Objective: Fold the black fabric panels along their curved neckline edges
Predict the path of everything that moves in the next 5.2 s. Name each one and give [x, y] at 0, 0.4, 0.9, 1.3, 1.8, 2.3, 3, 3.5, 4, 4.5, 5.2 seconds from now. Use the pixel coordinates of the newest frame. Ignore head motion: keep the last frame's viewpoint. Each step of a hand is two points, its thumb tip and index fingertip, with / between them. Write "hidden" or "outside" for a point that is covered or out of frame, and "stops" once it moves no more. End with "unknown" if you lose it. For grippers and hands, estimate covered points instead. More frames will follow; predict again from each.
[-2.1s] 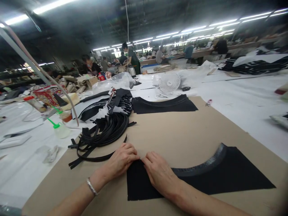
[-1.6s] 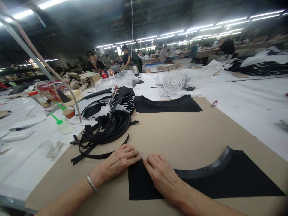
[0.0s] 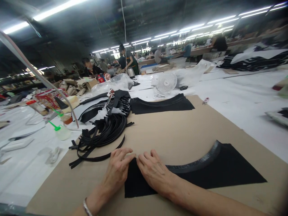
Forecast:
black curved fabric panel: [191, 178] [193, 174] [195, 176] [193, 175] [195, 175] [195, 177] [184, 180] [186, 180] [189, 180] [191, 178] [201, 191]
left hand: [127, 158]/[135, 156] [141, 165]/[149, 163] [142, 164]/[152, 170] [144, 173]/[154, 167] [143, 172]/[156, 169] [147, 175]/[163, 169] [165, 176]/[172, 172] [168, 175]/[176, 174] [172, 182]/[181, 170] [171, 182]/[182, 168] [190, 181]/[201, 176]
right hand: [144, 165]/[138, 164] [154, 172]/[152, 162] [158, 170]/[156, 169] [161, 171]/[159, 173] [171, 171]/[167, 176] [174, 173]/[172, 176] [182, 175]/[178, 166] [186, 172]/[181, 170] [190, 170]/[189, 174] [198, 167]/[196, 169] [211, 184]/[208, 186]

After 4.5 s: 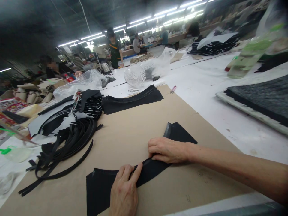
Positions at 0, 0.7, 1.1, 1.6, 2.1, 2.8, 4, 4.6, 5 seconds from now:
black curved fabric panel: [148, 170] [153, 181] [157, 181] [162, 182] [168, 184] [158, 187] [151, 184] [152, 186] [155, 186]
left hand: [131, 178]/[142, 163] [145, 174]/[156, 166] [144, 186]/[155, 173] [145, 182]/[158, 171] [153, 182]/[165, 171] [165, 181]/[173, 167] [173, 174]/[181, 162] [177, 175]/[186, 159] [181, 174]/[190, 162]
right hand: [153, 158]/[152, 161] [162, 171]/[160, 174] [166, 170]/[165, 172] [174, 166]/[176, 171] [178, 167]/[181, 171] [186, 169]/[184, 161] [197, 158]/[192, 161] [200, 156]/[195, 158] [200, 153]/[195, 155]

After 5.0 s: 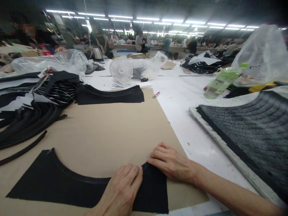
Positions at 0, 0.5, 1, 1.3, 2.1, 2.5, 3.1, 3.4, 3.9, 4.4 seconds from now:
black curved fabric panel: [94, 194] [93, 193] [93, 191] [92, 192] [102, 189] [109, 190] [98, 188] [92, 191] [98, 190] [93, 192]
left hand: [130, 182]/[143, 170] [135, 179]/[148, 164] [139, 177]/[151, 165] [138, 179]/[150, 165] [132, 197]/[138, 180] [93, 203]/[96, 176] [78, 205]/[76, 175] [47, 185]/[61, 168] [65, 197]/[78, 180] [60, 194]/[71, 179]
right hand: [155, 162]/[150, 164] [157, 161]/[153, 161] [161, 165]/[148, 161] [164, 167]/[151, 160] [146, 184]/[136, 168] [124, 193]/[113, 172] [111, 199]/[100, 178] [109, 197]/[98, 174] [109, 200]/[100, 177] [107, 199]/[96, 175]

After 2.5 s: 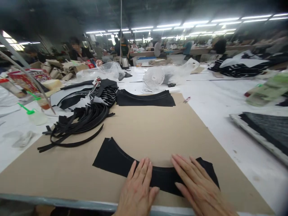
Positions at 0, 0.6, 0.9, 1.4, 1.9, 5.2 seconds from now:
black curved fabric panel: [160, 179] [151, 176] [152, 177] [151, 179] [150, 179] [167, 101]
left hand: [155, 184]/[153, 163] [141, 184]/[138, 160] [121, 162]/[127, 153] [131, 175]/[139, 164] [128, 172]/[133, 163] unknown
right hand: [180, 182]/[172, 162] [165, 187]/[157, 166] [167, 183]/[161, 161] [163, 186]/[155, 165] [166, 184]/[158, 161] outside

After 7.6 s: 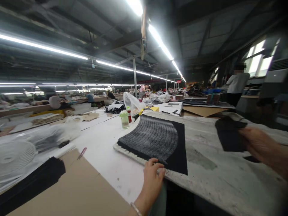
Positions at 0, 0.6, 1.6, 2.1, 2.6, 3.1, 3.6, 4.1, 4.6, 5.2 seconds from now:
black curved fabric panel: [191, 162] outside hidden hidden hidden hidden hidden hidden hidden hidden
left hand: [163, 170]/[165, 168] outside unknown

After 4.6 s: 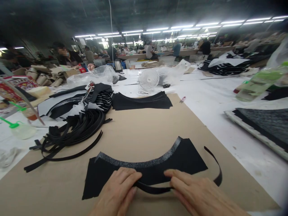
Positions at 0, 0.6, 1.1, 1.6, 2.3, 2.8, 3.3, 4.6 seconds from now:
narrow black fabric strip: [155, 190] [188, 161] [209, 163] outside [156, 179] [150, 176] [149, 173] [93, 132]
left hand: [135, 189]/[144, 181] [133, 184]/[141, 174] [132, 183]/[136, 176] [152, 206]/[163, 202] [144, 181]/[148, 186] [143, 175]/[136, 183] [141, 173]/[135, 180] [74, 138]/[72, 149]

